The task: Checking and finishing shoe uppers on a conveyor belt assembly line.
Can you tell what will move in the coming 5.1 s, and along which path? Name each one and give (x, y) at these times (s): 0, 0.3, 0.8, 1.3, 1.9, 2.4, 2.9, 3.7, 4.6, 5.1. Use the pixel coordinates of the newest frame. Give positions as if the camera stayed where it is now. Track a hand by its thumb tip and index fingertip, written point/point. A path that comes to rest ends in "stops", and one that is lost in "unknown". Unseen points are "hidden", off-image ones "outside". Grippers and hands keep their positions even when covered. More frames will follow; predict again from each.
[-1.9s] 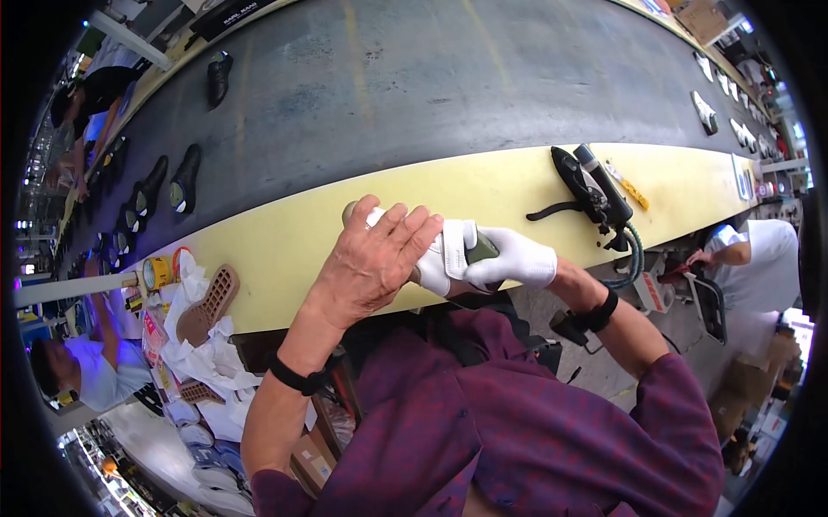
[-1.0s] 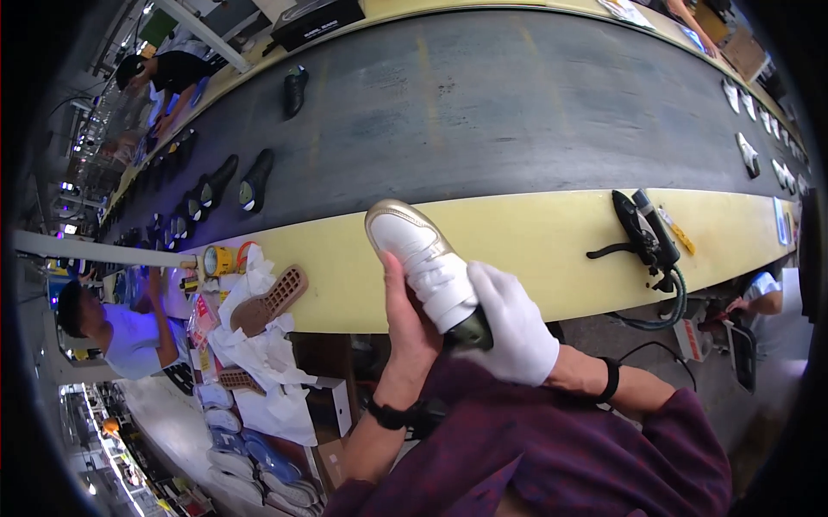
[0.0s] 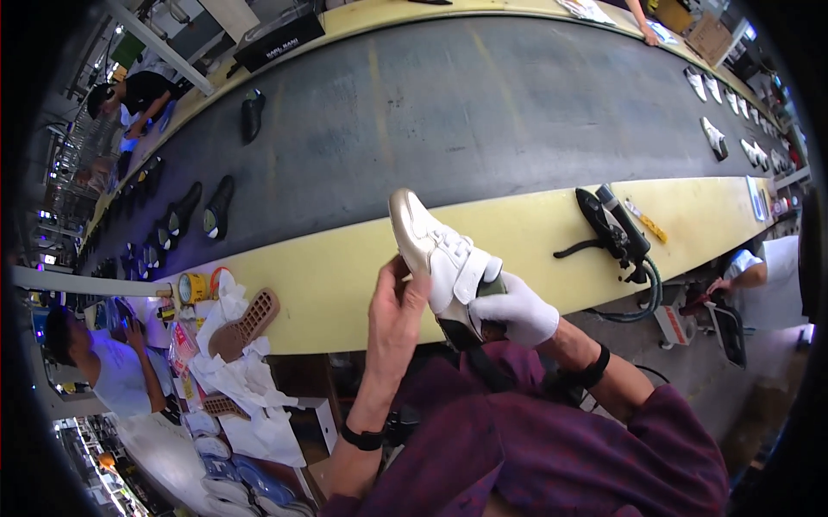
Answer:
white sneaker with strap on green last: (444, 266) (443, 263) (334, 184) (292, 150) stops
left hand: (419, 272)/(418, 255) (435, 291)/(424, 274) (329, 192)/(329, 201) unknown
right hand: (467, 314)/(447, 287) (446, 310)/(447, 281) (477, 304)/(475, 282) (497, 303)/(496, 288) (490, 316)/(487, 301) (488, 314)/(485, 300) (487, 310)/(484, 297) (503, 282)/(497, 278) (504, 282)/(500, 277) (496, 283)/(493, 278)

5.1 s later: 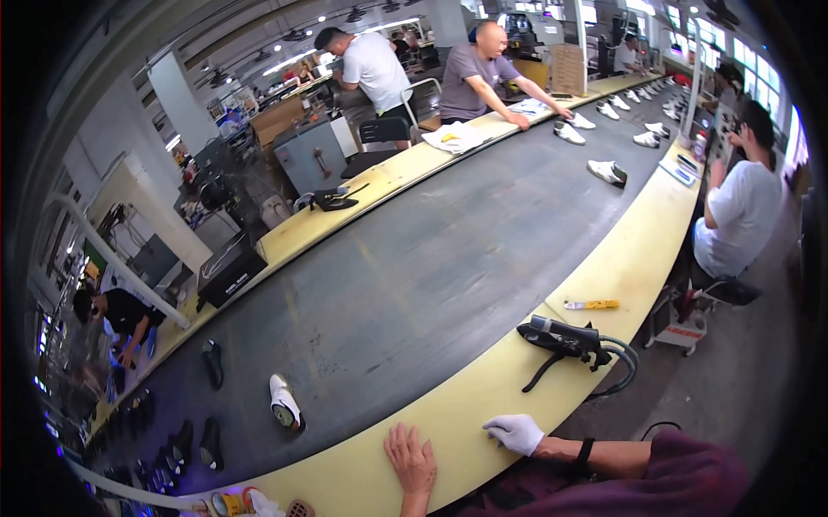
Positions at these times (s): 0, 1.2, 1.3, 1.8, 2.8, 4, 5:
right hand: (487, 432)/(484, 429) (476, 449)/(471, 446) (476, 449)/(471, 446) (476, 453)/(471, 451) (474, 458)/(467, 455) (465, 459)/(459, 456) (463, 470)/(456, 466)

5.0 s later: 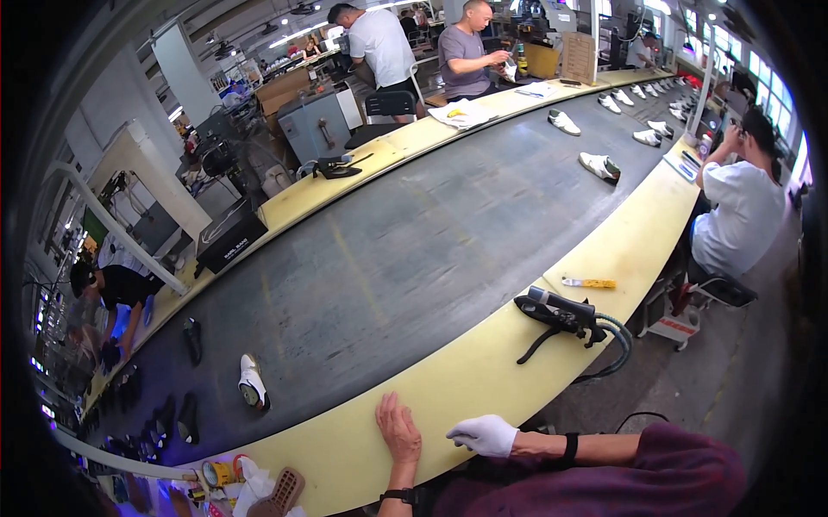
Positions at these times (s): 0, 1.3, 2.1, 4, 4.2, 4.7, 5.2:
right hand: (454, 441)/(447, 436) (458, 424)/(456, 422) stops

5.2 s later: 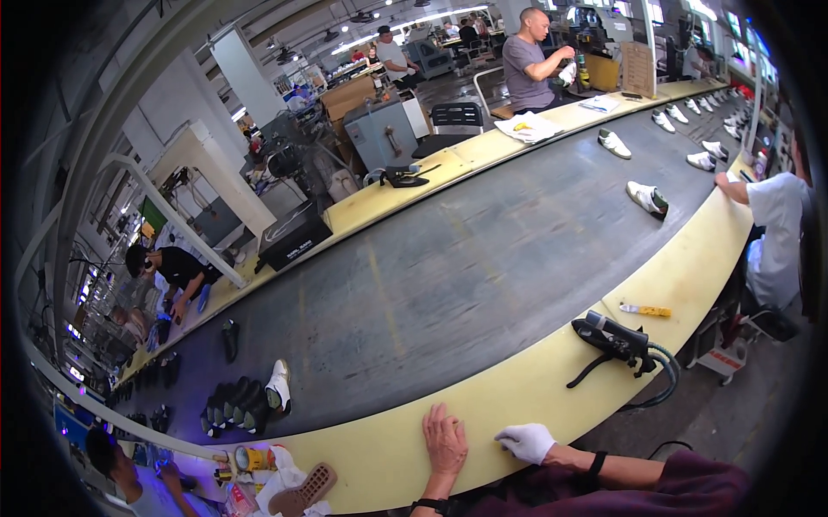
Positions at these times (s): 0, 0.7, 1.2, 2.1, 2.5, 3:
right hand: (499, 442)/(496, 440) (500, 442)/(496, 438) (485, 368)/(486, 327) (468, 437)/(462, 426) (466, 396)/(464, 368) (464, 394)/(458, 374)

